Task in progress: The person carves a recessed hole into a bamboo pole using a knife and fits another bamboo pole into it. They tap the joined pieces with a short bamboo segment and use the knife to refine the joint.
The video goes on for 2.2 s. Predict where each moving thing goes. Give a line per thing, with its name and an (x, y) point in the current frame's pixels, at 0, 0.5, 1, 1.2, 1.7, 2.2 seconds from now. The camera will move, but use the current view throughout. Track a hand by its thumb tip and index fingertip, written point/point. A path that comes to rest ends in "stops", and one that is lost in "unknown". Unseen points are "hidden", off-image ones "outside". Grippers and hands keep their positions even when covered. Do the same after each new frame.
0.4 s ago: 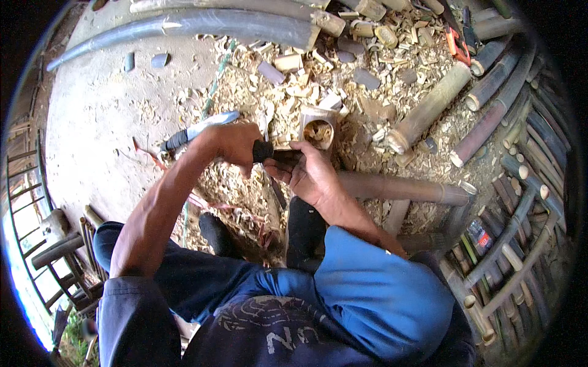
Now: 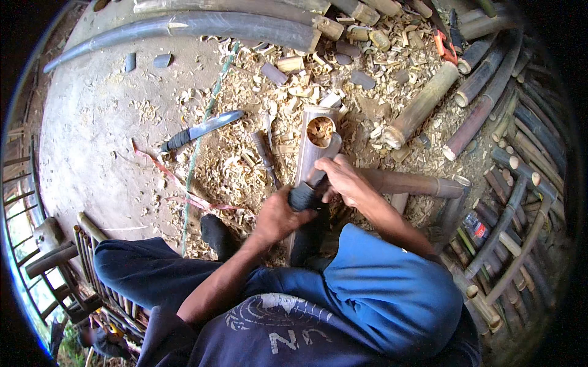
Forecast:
carving knife with black-wrapped handle: (306, 194) (301, 123) (285, 124) (305, 132) (382, 159) (357, 79)
left hand: (311, 213)/(296, 200) (277, 114)/(275, 110) (263, 123)/(255, 122) (288, 126)/(284, 124) (374, 174)/(408, 150) (361, 121)/(346, 63)
right hand: (314, 162)/(313, 169) (315, 121)/(302, 119) (306, 120)/(295, 120) (321, 119)/(305, 118) (360, 148)/(361, 145) (350, 104)/(349, 99)

